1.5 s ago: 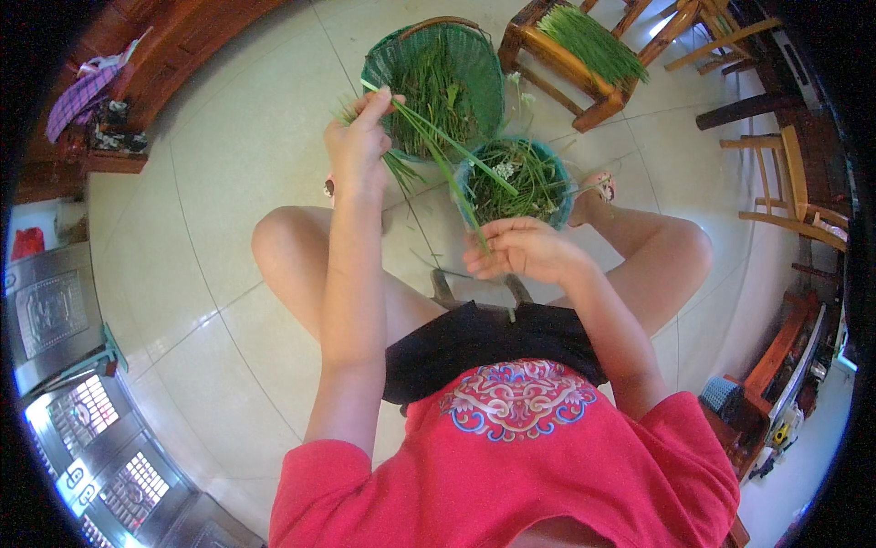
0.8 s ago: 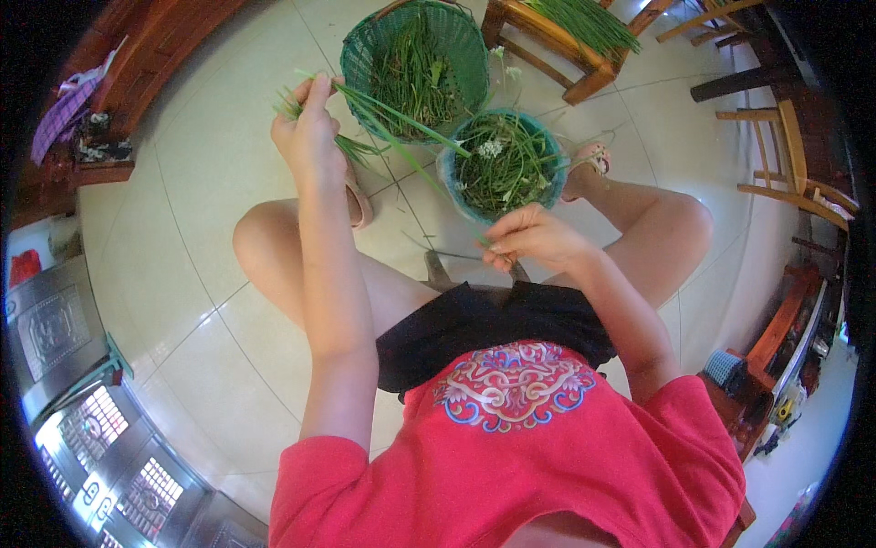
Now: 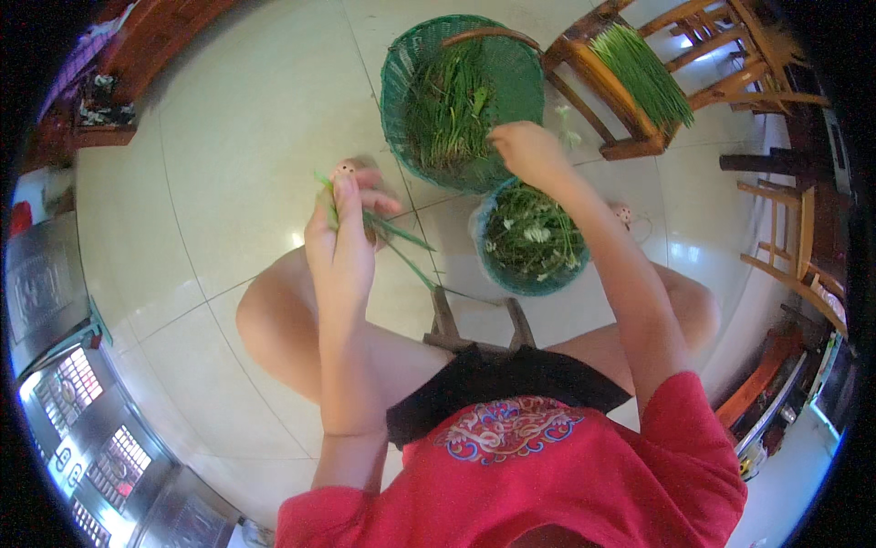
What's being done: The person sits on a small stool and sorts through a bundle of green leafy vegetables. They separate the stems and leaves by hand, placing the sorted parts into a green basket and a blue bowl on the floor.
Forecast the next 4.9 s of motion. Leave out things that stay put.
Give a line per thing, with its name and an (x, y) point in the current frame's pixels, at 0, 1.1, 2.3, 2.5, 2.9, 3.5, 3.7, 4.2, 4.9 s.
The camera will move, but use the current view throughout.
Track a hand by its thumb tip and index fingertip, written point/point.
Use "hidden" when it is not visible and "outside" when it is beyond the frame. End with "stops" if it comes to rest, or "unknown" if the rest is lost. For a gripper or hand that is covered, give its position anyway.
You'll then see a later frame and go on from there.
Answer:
bunch of green chives: (370, 219) (401, 194) (491, 278) (493, 277) (494, 273) (487, 284) (475, 287) (494, 290) (507, 274)
single green chive stalk: hidden (536, 229) (543, 262) (546, 267) (540, 268) (532, 276) (525, 272) (545, 269) (556, 279)
left hand: (341, 178)/(375, 180) (443, 192)/(435, 180) (549, 270)/(542, 259) (548, 273)/(543, 263) (545, 266)/(535, 258) (540, 279)/(534, 275) (534, 275)/(527, 268) (548, 276)/(540, 269) (554, 285)/(550, 275)
right hand: (502, 151)/(496, 145) (599, 176)/(583, 171) (564, 276)/(563, 255) (561, 268)/(557, 250) (572, 265)/(580, 261) (620, 242)/(618, 237) (607, 238)/(609, 233) (570, 265)/(562, 257) (575, 274)/(575, 269)

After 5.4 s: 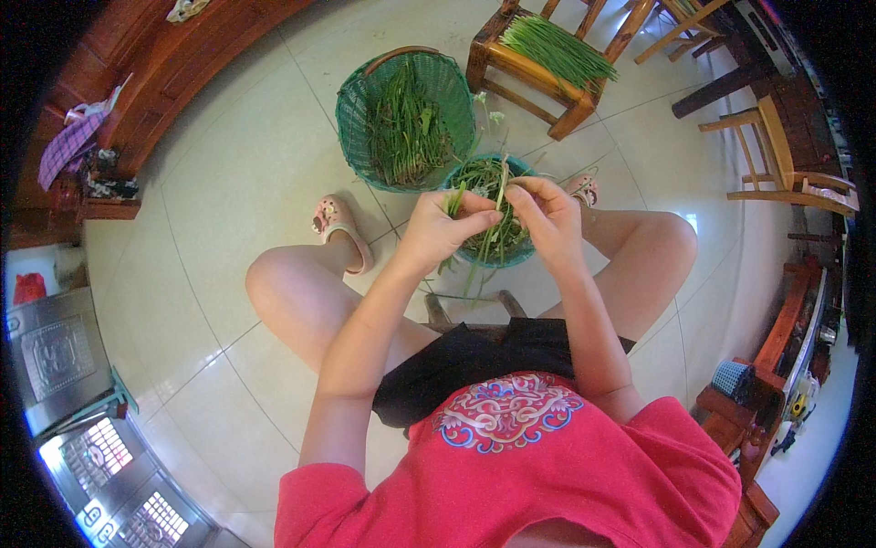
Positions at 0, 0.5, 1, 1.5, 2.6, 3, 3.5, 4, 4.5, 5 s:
bunch of green chives: (452, 219) (457, 219) (460, 235) (454, 239) (457, 234) (458, 237) (431, 222) (417, 224) (413, 221) (388, 213)
single green chive stalk: (497, 212) (497, 219) (494, 228) (485, 230) (478, 231) (483, 231) (467, 216) (468, 225) (456, 213) (445, 214)
left hand: (495, 217)/(493, 212) (503, 223)/(497, 221) (499, 216)/(500, 217) (492, 211)/(494, 211) (483, 207)/(492, 200) (484, 216)/(494, 213) (464, 184)/(467, 182) (453, 181)/(451, 180) (431, 164)/(434, 168) (397, 150)/(400, 153)
right hand: (515, 191)/(508, 186) (508, 201)/(503, 202) (512, 198)/(511, 197) (514, 201)/(505, 205) (507, 186)/(494, 190) (504, 184)/(494, 192) (511, 188)/(497, 186) (480, 218)/(470, 217) (505, 202)/(497, 195) (463, 240)/(452, 245)

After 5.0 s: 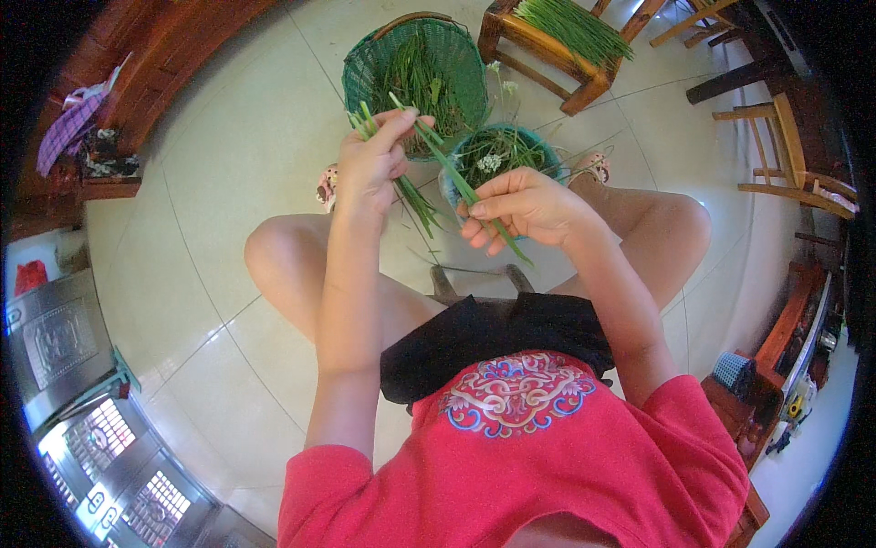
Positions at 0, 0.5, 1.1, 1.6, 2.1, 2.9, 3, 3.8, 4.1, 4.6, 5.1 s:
bunch of green chives: (398, 178) (368, 172) (352, 183) (329, 171) (340, 169) (478, 184) (476, 181) (463, 217) (462, 225) (458, 220) (467, 200)
single green chive stalk: (458, 181) (440, 175) hidden hidden hidden hidden hidden hidden hidden hidden hidden
single green chive stalk: hidden hidden hidden hidden (405, 111) (510, 194) (511, 192) (494, 205) (492, 211) (488, 205) (506, 180)
left hand: (410, 113)/(413, 116) (360, 105)/(361, 110) (326, 131)/(343, 133) (341, 145)/(367, 153) (349, 142)/(373, 145) (502, 206)/(502, 191) (506, 203)/(504, 193) (502, 190)/(500, 187) (504, 198)/(502, 195) (498, 189)/(499, 188) (511, 190)/(506, 185)
right hand: (477, 208)/(465, 213) (501, 229)/(481, 236) (498, 140)/(489, 126) (419, 144)/(429, 146) (416, 120)/(419, 126) (538, 181)/(528, 187) (547, 171)/(532, 175) (522, 187)/(526, 175) (543, 172)/(547, 166) (541, 170)/(543, 161) (519, 175)/(513, 175)

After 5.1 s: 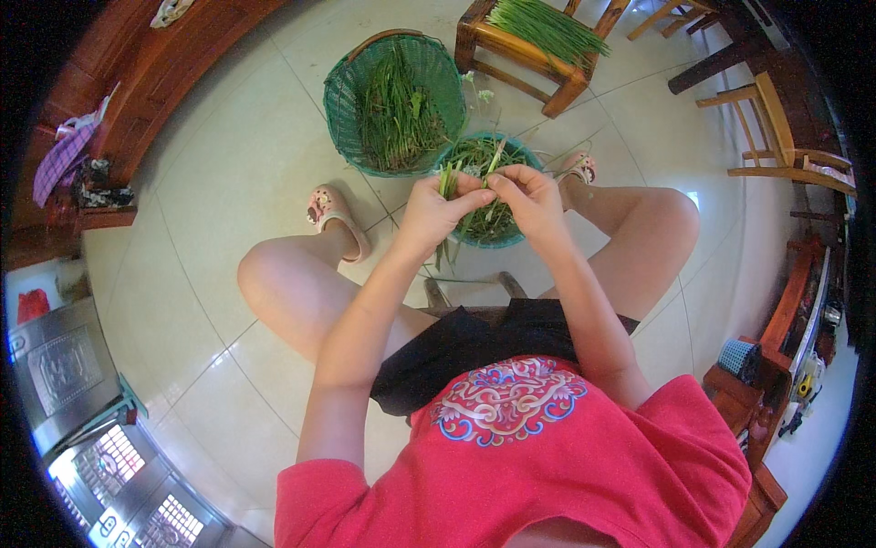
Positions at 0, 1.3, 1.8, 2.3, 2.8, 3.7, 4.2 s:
bunch of green chives: (445, 208) (451, 219) (459, 189) (434, 194) (430, 211) (369, 194) (361, 189)
single green chive stalk: (482, 185) (449, 248) (421, 278) (455, 215) (456, 192) (429, 196) (428, 197)
left hand: (487, 194)/(482, 190) (489, 197)/(488, 198) (476, 201)/(470, 199) (481, 180)/(477, 167) (463, 169)/(460, 165) (357, 127)/(356, 126) (348, 127)/(344, 129)
right hand: (494, 179)/(489, 180) (506, 181)/(501, 188) (517, 177)/(523, 172) (517, 177)/(513, 172) (519, 135)/(505, 141) (474, 238)/(463, 245) (483, 245)/(470, 250)

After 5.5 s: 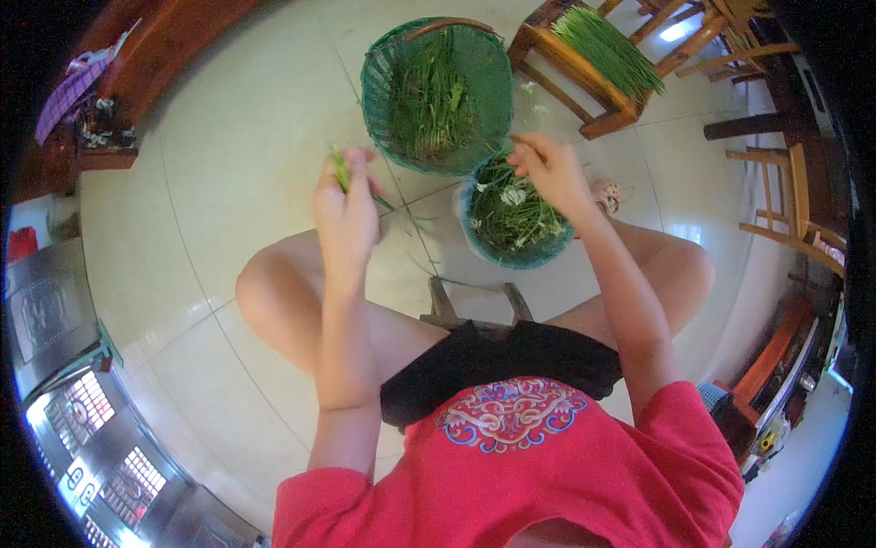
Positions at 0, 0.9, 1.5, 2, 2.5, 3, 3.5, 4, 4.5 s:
bunch of green chives: (349, 182) (458, 205) (414, 169) (504, 242) (496, 233) (497, 233) (498, 228) (512, 243) (505, 277)
single green chive stalk: hidden (428, 127) (472, 88) (528, 236) (517, 224) (524, 222) (532, 221) (535, 238) (545, 254)
left hand: (358, 153)/(372, 163) (466, 189)/(474, 189) (440, 162)/(437, 152) (498, 236)/(527, 228) (501, 232)/(514, 217) (492, 231)/(512, 218) (518, 231)/(517, 219) (535, 246)/(533, 232) (546, 255)/(546, 252)
right hand: (516, 154)/(508, 144) (429, 133)/(435, 138) (535, 171)/(526, 172) (539, 245)/(533, 239) (522, 230)/(526, 220) (552, 224)/(553, 219) (565, 234)/(574, 230) (555, 233)/(549, 232) (569, 240)/(563, 235)

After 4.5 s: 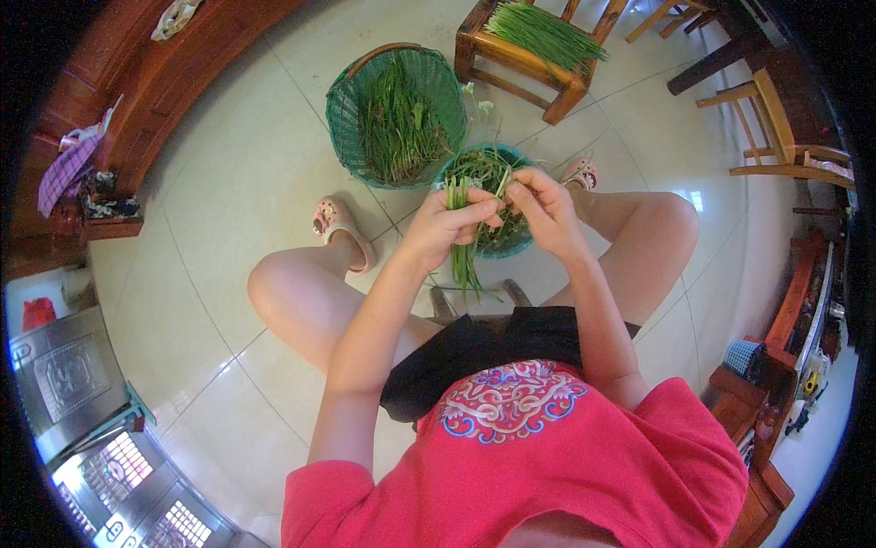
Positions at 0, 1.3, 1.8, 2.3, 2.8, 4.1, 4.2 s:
bunch of green chives: (460, 233) (441, 234) (417, 221) (386, 209) (379, 206) (318, 216) (313, 216)
single green chive stalk: (493, 205) (467, 210) (447, 189) (430, 203) (423, 198) hidden hidden
left hand: (490, 204)/(494, 204) (469, 188)/(466, 188) (432, 160)/(428, 164) (383, 144)/(381, 147) (372, 144)/(372, 145) (320, 187)/(341, 186) (321, 185)/(341, 182)
right hand: (512, 188)/(508, 187) (521, 189)/(527, 183) (474, 202)/(464, 202) (461, 249)/(452, 255) (466, 248)/(451, 250) (398, 182)/(411, 180) (399, 185)/(412, 184)

